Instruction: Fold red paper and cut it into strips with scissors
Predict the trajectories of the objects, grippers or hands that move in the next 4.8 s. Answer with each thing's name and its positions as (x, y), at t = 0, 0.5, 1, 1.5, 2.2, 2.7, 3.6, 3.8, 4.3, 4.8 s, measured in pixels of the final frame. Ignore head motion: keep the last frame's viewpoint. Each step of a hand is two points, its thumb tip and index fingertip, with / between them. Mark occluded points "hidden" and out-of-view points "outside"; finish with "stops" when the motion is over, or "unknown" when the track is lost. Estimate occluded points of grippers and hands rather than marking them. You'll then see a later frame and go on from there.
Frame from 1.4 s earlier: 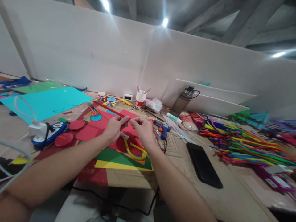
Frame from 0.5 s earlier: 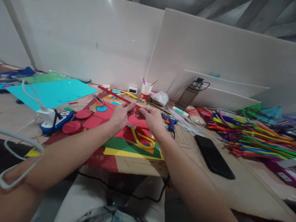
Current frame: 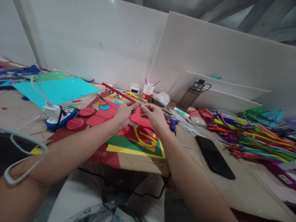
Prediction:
narrow red paper strip: (123, 95) (126, 93) (128, 96) (133, 90) (127, 93) (128, 92) (131, 97) (133, 98) (130, 100) (132, 103)
left hand: (141, 101)/(136, 104) (134, 94)/(130, 98) (113, 78)/(110, 84) (133, 89)/(136, 98) (122, 86)/(121, 88) (133, 89)/(130, 94) (137, 97)/(130, 101) (138, 97)/(131, 101) (129, 89)/(124, 93) (120, 82)/(120, 91)
right hand: (141, 105)/(142, 107) (142, 107)/(144, 111) (142, 107)/(144, 111) (146, 104)/(147, 108) (141, 107)/(143, 111) (142, 106)/(144, 111) (136, 110)/(136, 115) (138, 110)/(138, 115) (136, 111)/(137, 117) (137, 112)/(137, 117)

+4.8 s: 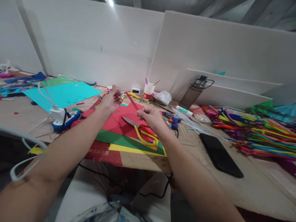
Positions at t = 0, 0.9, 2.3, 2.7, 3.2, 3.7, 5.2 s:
narrow red paper strip: (132, 102) (132, 99) (133, 129) (137, 129) (140, 124) (145, 118) (155, 103)
left hand: (120, 83)/(120, 92) (134, 90)/(132, 93) (150, 110)/(145, 114) (151, 113)/(146, 117) stops
right hand: (137, 111)/(138, 116) (135, 108)/(134, 113) (146, 99)/(146, 106) (148, 99)/(151, 107) (147, 102)/(150, 109) (147, 101)/(150, 108) (153, 95)/(155, 105)

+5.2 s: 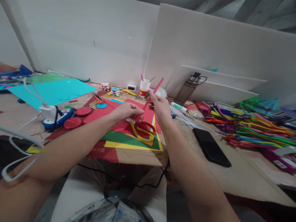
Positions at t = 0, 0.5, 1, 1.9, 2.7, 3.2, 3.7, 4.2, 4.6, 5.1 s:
narrow red paper strip: (150, 99) (157, 93) (149, 96) (147, 105) (141, 115) (136, 119) (136, 120) (135, 123) (142, 122) (143, 112)
left hand: (146, 112)/(142, 115) (146, 112)/(142, 115) (142, 102)/(140, 111) (144, 107)/(144, 117) (146, 113)/(144, 120) (148, 110)/(145, 117) (147, 110)/(146, 118) (147, 110)/(145, 116) (148, 115)/(146, 122) (147, 112)/(144, 119)
right hand: (148, 92)/(150, 102) (146, 96)/(150, 104) (140, 100)/(144, 108) (150, 94)/(150, 101) (151, 93)/(150, 100) (147, 95)/(146, 102) (149, 93)/(147, 102) (147, 95)/(145, 104) (153, 92)/(151, 100) (142, 99)/(143, 105)

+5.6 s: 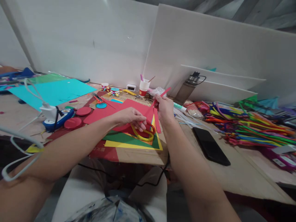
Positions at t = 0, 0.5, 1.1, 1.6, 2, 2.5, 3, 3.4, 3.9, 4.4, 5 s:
narrow red paper strip: (152, 107) (150, 105) (144, 104) (139, 115) (126, 104) (123, 105) (122, 107) hidden hidden hidden hidden
wide red paper strip: (157, 122) (157, 122) (157, 122) (157, 122) (157, 122) (157, 122) (153, 123) (142, 104) (94, 95) (105, 97) (112, 88)
left hand: (150, 119)/(146, 125) (136, 95)/(136, 110) (145, 110)/(141, 116) (143, 116)/(140, 122) (131, 103)/(130, 106) (128, 104)/(123, 105) (128, 110)/(126, 111) (127, 111)/(124, 113) (138, 101)/(135, 107) (136, 98)/(133, 102) (120, 84)/(119, 88)
right hand: (155, 93)/(155, 98) (153, 92)/(152, 98) (143, 97)/(143, 104) (160, 91)/(157, 96) (153, 104)/(154, 106) (152, 120)/(153, 116) (153, 120)/(153, 116) (151, 106)/(150, 110) (137, 106)/(137, 110) (137, 106)/(137, 110) (142, 99)/(149, 87)

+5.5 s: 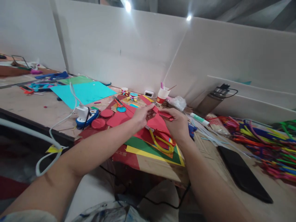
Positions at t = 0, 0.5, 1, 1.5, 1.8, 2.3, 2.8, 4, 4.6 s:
wide red paper strip: (160, 112) (155, 110) (157, 109) (159, 114) (159, 112) (156, 109) (150, 104) (155, 108) (156, 102)
left hand: (155, 104)/(152, 106) (150, 103)/(147, 105) (157, 100)/(156, 103) (157, 106)/(158, 107) (160, 105)/(161, 106) (162, 107)/(162, 106) (160, 103)/(161, 105) (160, 105)/(161, 105) (159, 102)/(159, 104)
right hand: (163, 115)/(159, 109) (154, 118)/(155, 105) (162, 112)/(159, 109) (159, 113)/(159, 109) (163, 111)/(162, 109) (165, 109)/(164, 109) stops

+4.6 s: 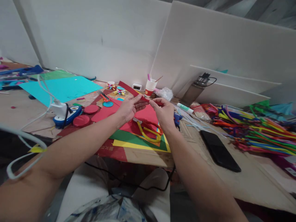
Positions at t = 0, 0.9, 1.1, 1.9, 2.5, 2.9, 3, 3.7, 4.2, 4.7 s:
left hand: (143, 94)/(143, 96) (148, 99)/(145, 97) (148, 100)/(146, 98) (143, 95)/(144, 96) (147, 98)/(145, 96) (148, 101)/(145, 98) (148, 101)/(145, 98) (147, 100)/(144, 97) stops

